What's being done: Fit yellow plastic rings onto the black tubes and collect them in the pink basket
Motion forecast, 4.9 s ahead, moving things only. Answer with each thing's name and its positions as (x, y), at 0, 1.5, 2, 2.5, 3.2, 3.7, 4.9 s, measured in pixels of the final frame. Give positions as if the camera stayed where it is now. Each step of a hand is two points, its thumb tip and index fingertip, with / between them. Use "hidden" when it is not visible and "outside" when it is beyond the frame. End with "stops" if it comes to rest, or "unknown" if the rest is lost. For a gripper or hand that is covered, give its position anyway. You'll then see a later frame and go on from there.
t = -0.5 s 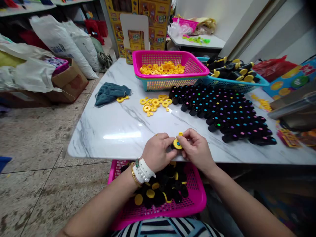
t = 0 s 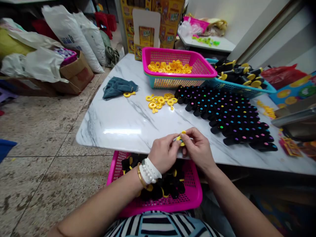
pile of yellow plastic rings: (161, 101) (161, 101) (157, 116) (175, 120) (202, 117) stops
yellow plastic ring: (129, 95) (129, 95) (129, 95) (143, 102) (199, 151) (213, 160) (205, 142)
left hand: (182, 142)/(183, 143) (162, 118)/(161, 107) (149, 109)/(152, 100) (143, 110)/(145, 105) (188, 161)/(191, 151) (181, 106)/(173, 98) (199, 150)/(195, 144)
right hand: (181, 135)/(184, 138) (175, 163)/(177, 164) (157, 106)/(159, 100) (183, 144)/(178, 135) (194, 155)/(187, 146) (209, 160)/(200, 157) (203, 136)/(208, 142)

